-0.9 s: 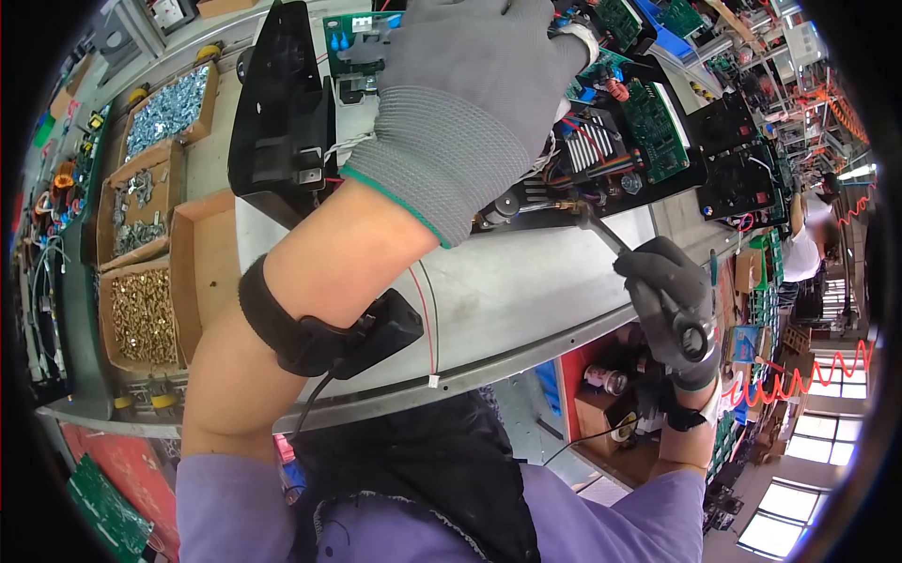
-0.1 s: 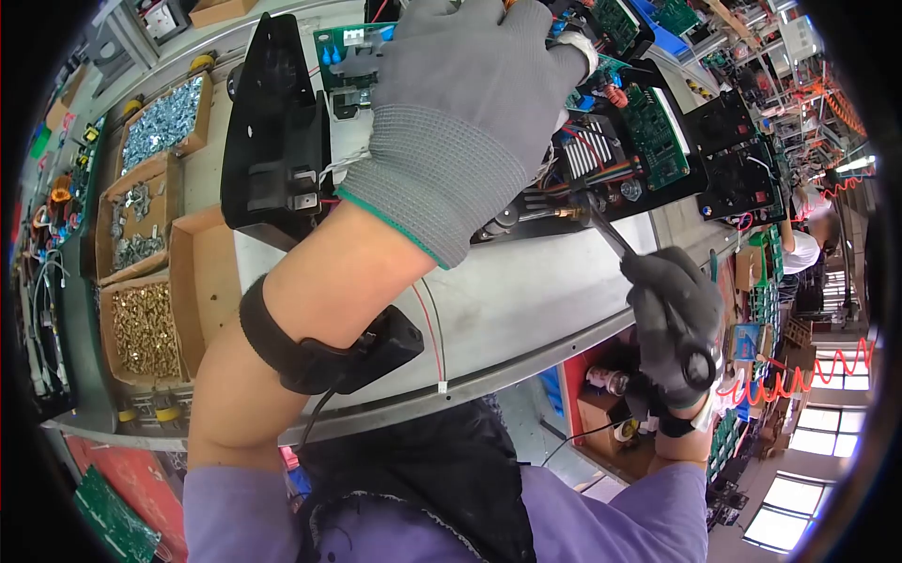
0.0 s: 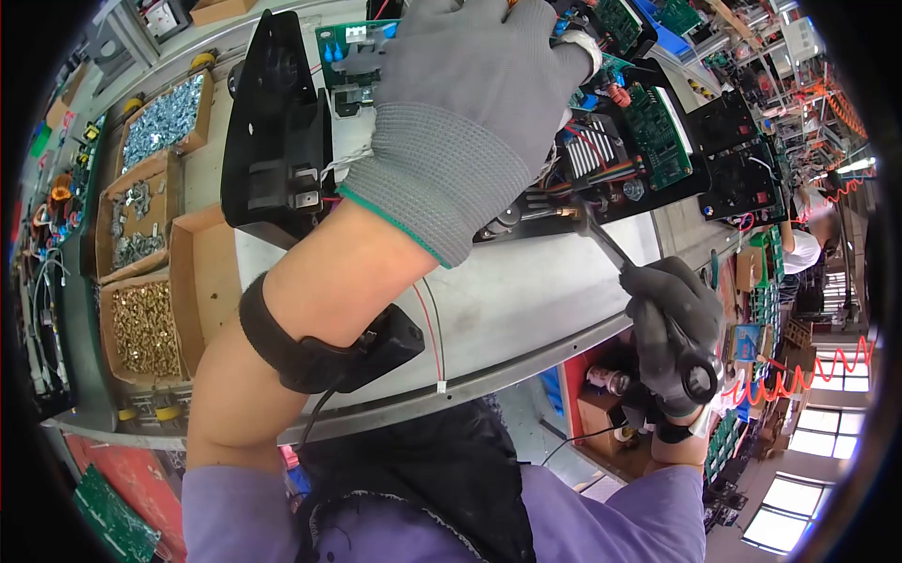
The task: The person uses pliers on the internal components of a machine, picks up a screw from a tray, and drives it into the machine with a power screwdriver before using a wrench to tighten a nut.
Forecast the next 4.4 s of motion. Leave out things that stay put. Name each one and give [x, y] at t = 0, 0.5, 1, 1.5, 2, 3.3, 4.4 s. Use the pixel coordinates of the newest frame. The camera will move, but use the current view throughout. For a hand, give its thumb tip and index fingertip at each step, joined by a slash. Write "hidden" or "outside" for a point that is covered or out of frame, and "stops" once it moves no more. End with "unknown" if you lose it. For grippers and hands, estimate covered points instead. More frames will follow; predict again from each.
metal combination wrench: [648, 294] [647, 253] [651, 244] [656, 265] [788, 164] [620, 105] [718, 255]
left hand: [547, 85]/[539, 79] [547, 76]/[538, 70] [550, 71]/[543, 61] [535, 99]/[551, 54] unknown
right hand: [643, 292]/[629, 278] [634, 247]/[619, 234] [645, 238]/[629, 227] [645, 267]/[630, 252] [794, 166]/[771, 147] [605, 103]/[603, 98] [703, 233]/[704, 213]

